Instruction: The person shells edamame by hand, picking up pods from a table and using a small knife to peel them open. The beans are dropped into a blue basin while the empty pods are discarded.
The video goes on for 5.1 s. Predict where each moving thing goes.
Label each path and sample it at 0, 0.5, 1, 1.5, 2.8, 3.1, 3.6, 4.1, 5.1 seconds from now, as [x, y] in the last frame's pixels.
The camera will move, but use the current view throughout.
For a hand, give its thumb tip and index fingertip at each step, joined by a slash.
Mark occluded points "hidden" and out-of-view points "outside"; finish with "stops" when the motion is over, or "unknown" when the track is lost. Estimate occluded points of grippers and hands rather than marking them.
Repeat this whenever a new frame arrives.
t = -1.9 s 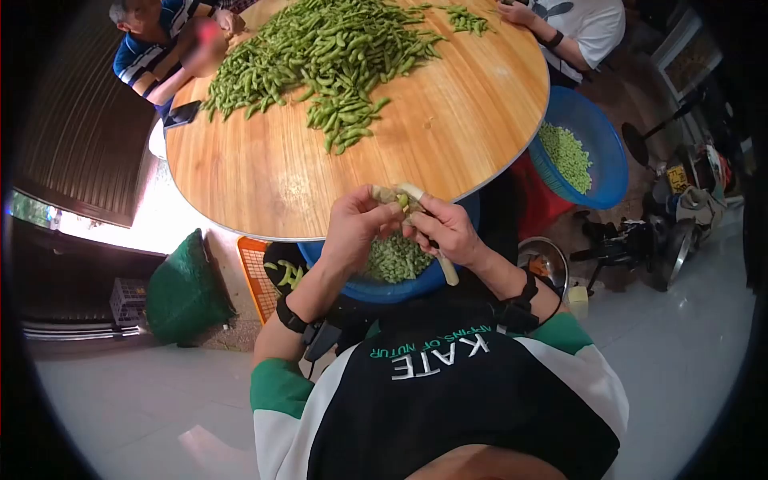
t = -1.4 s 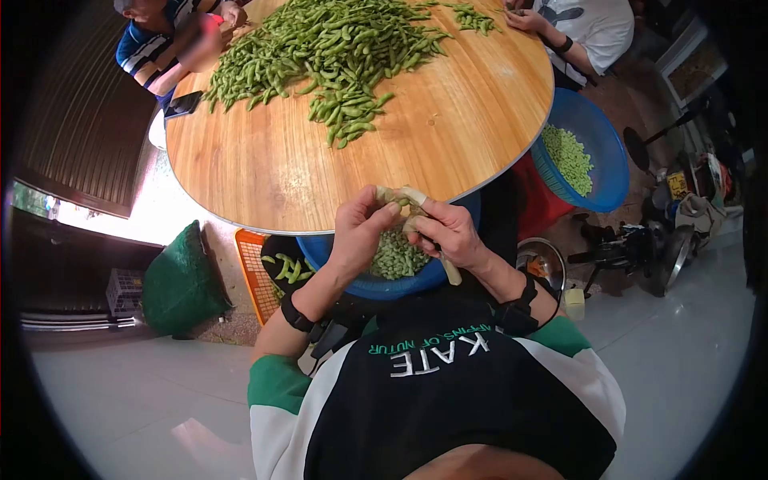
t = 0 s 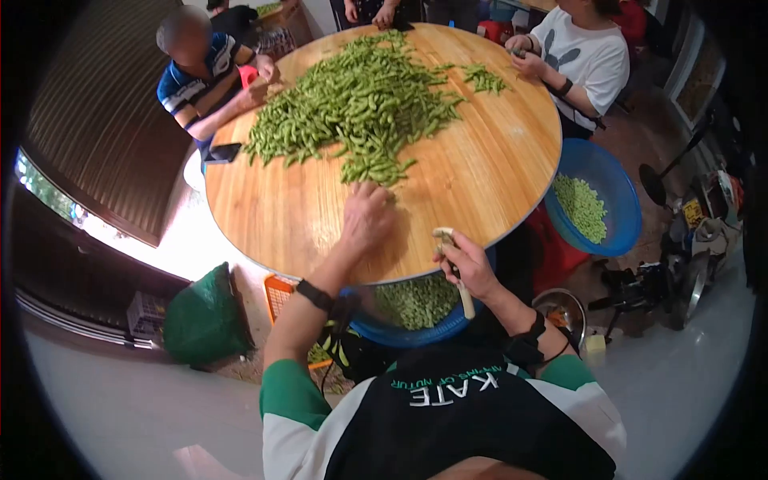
small knife with cream handle: [460, 283] [456, 291] [454, 298] [453, 298] [453, 306] [450, 304] [448, 267] [446, 272] [451, 304]
few green edamame pods: [370, 185] [423, 234] [419, 246] [419, 252] [424, 255] [421, 253] [416, 254] [427, 275] hidden
left hand: [387, 206]/[389, 197] [415, 240]/[418, 238] [413, 249]/[418, 248] [412, 257]/[419, 253] [416, 257]/[413, 255] [408, 243]/[412, 253] [407, 262]/[407, 251] [418, 284]/[412, 274] [386, 255]/[379, 250]
right hand: [446, 245]/[435, 239] [440, 250]/[426, 235] [438, 262]/[422, 242] [434, 267]/[419, 250] [442, 266]/[424, 251] [442, 264]/[423, 250] [430, 262]/[432, 239] [429, 280]/[424, 262] [429, 275]/[416, 259]

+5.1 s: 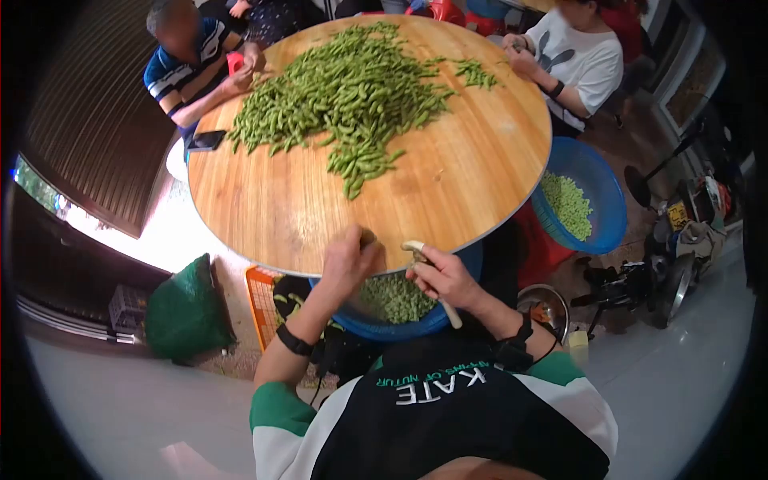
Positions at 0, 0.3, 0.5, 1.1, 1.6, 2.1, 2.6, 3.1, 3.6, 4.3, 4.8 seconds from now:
small knife with cream handle: [440, 298] [441, 302] [437, 301] [437, 303] [431, 272] [445, 282] [442, 282] [439, 294] [442, 297] [451, 302] [447, 261]
short green edamame pod: [364, 241] [400, 255] [400, 253] [403, 261] [406, 262] hidden hidden hidden hidden hidden hidden
green edamame pod: hidden hidden hidden hidden hidden [351, 196] [340, 197] [405, 244] [408, 248] [416, 257] [425, 252]
left hand: [374, 246]/[367, 241] [399, 256]/[399, 250] [397, 256]/[395, 248] [397, 264]/[399, 255] [401, 262]/[403, 265] [323, 247]/[321, 245] [336, 201]/[332, 195] [399, 246]/[397, 250] [400, 247]/[405, 240] [403, 256]/[409, 245] [412, 262]/[411, 260]
right hand: [419, 268]/[405, 251] [415, 271]/[403, 253] [415, 269]/[402, 252] [416, 274]/[399, 254] [410, 273]/[405, 255] [423, 246]/[417, 241] [421, 243]/[411, 237] [417, 259]/[403, 239] [422, 264]/[405, 245] [427, 264]/[412, 260] [426, 260]/[423, 250]

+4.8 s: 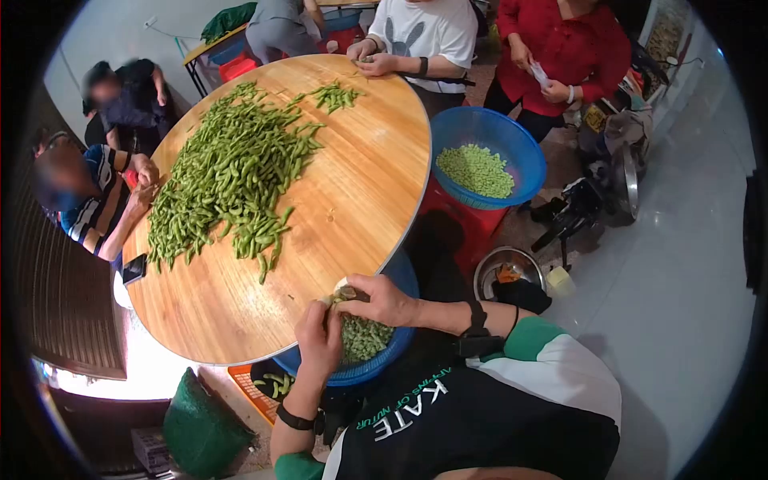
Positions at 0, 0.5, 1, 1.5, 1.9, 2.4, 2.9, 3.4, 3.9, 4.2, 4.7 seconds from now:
small knife with cream handle: [362, 296] [360, 300] [361, 320] [379, 322] [380, 320] [378, 326] [380, 330] [377, 333] [379, 332] [374, 337] [345, 304]
few green edamame pods: hidden hidden hidden [248, 250] [250, 267] [324, 293] [326, 297] [327, 306] [328, 298] [322, 291] [327, 306]
left hand: [332, 311]/[331, 310] [335, 321]/[338, 311] [265, 381]/[269, 370] [248, 252]/[247, 250] [259, 270]/[251, 265] [328, 303]/[320, 295] [329, 309]/[323, 307] [328, 315]/[323, 308] [327, 309]/[320, 301] [321, 307]/[320, 309] [328, 315]/[323, 318]
right hand: [342, 305]/[337, 296] [353, 307]/[358, 295] [351, 327]/[343, 324] [348, 309]/[332, 295] [345, 301]/[331, 293] [341, 301]/[324, 298] [350, 309]/[322, 300] [343, 313]/[323, 308] [346, 300]/[328, 304] [344, 303]/[324, 303] [333, 307]/[323, 286]

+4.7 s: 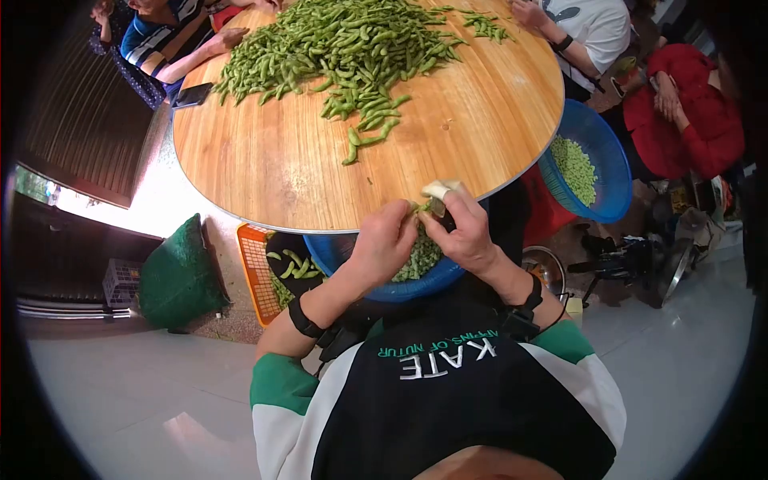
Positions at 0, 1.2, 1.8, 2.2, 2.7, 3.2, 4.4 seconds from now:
small knife with cream handle: [444, 216] [435, 229] [452, 249] [451, 260] [433, 245] [434, 247] [446, 272]
few green edamame pods: [420, 209] [407, 234] [414, 237] [414, 243] hidden hidden hidden
few green edamame pods: hidden hidden hidden hidden [350, 156] [344, 148] [409, 213]
left hand: [414, 219]/[406, 220] [412, 244]/[398, 246] [417, 249]/[401, 246] [418, 251]/[409, 236] [310, 242]/[305, 236] [347, 147]/[337, 146] [401, 219]/[401, 214]
right hand: [427, 213]/[432, 186] [418, 231]/[421, 220] [425, 234]/[428, 225] [423, 235]/[422, 227] [418, 248]/[411, 239] [419, 251]/[411, 240] [425, 235]/[404, 215]

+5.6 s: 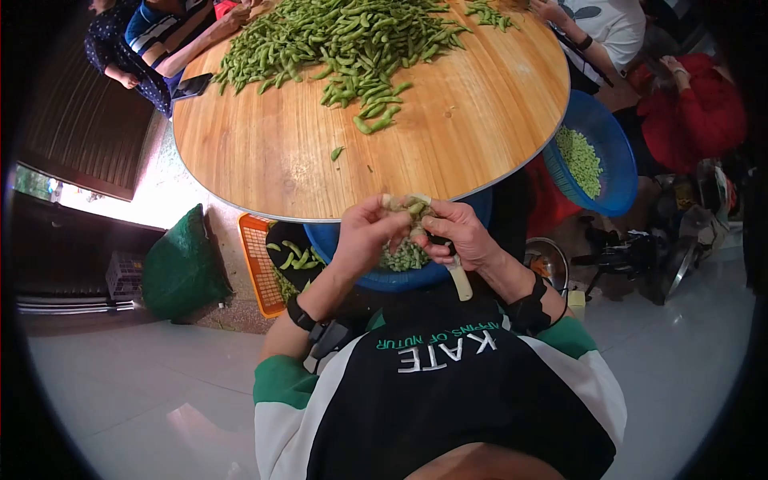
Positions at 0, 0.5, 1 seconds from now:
small knife with cream handle: [452, 262] [454, 266] [431, 232]
right hand: [427, 222]/[409, 213] [426, 225]/[407, 214] [418, 236]/[416, 226]

